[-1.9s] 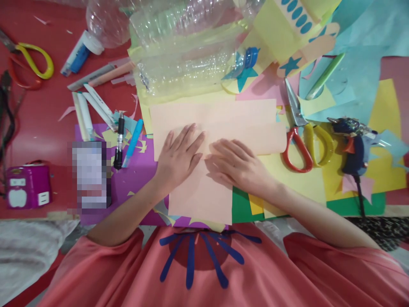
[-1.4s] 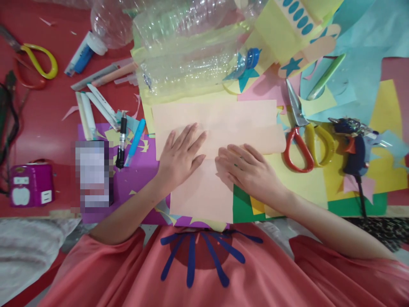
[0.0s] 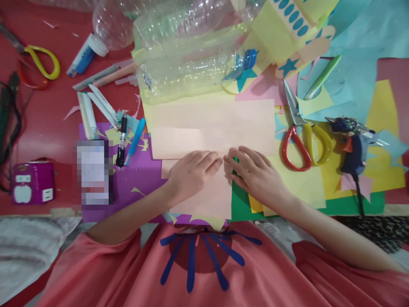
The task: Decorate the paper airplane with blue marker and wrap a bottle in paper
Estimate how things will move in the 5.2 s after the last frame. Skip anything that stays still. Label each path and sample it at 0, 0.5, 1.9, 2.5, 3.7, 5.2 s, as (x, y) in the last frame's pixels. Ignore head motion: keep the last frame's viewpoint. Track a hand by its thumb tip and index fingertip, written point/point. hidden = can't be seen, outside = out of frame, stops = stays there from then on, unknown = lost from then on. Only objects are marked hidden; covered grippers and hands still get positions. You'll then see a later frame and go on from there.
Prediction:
large peach paper sheet: (214, 128) (214, 129) (215, 128) (215, 129) hidden (231, 88)
left hand: (212, 167)/(220, 157) (202, 178)/(205, 162) (173, 180)/(179, 159) (166, 181)/(171, 163) (177, 178)/(184, 168) (198, 126)/(189, 104)
right hand: (231, 172)/(224, 159) (238, 172)/(233, 158) (263, 175)/(260, 159) (271, 173)/(269, 158) unknown

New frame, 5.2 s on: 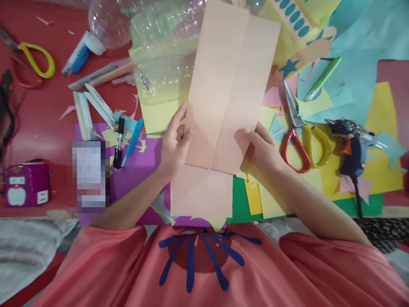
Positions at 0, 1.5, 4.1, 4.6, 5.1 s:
large peach paper sheet: (230, 90) (190, 80) (159, 74) (163, 78) (164, 77)
scissors with red and yellow handles: (298, 128) (298, 128) hidden (256, 182) (255, 181)
left hand: (197, 128)/(188, 105) (179, 139)/(174, 139) (167, 134)/(166, 130) (169, 136)/(168, 130) (170, 136)/(167, 134)
right hand: (240, 128)/(234, 129) (259, 117)/(267, 101) unknown

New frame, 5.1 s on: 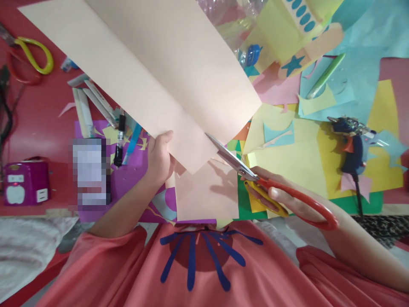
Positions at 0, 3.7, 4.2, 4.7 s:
large peach paper sheet: (166, 72) (187, 91) (190, 91) hidden
left hand: (172, 134)/(169, 131) (182, 139)/(180, 137) (186, 142)/(191, 130) unknown

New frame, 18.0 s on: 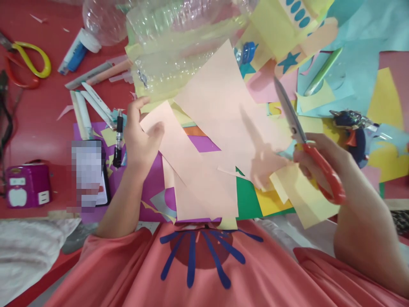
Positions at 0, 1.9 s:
large peach paper sheet: (227, 115) (250, 139)
scissors with red and yellow handles: (305, 145) (302, 112)
left hand: (165, 121)/(150, 101) (174, 124)/(180, 117)
right hand: (289, 153)/(294, 140) (311, 125)/(313, 110)

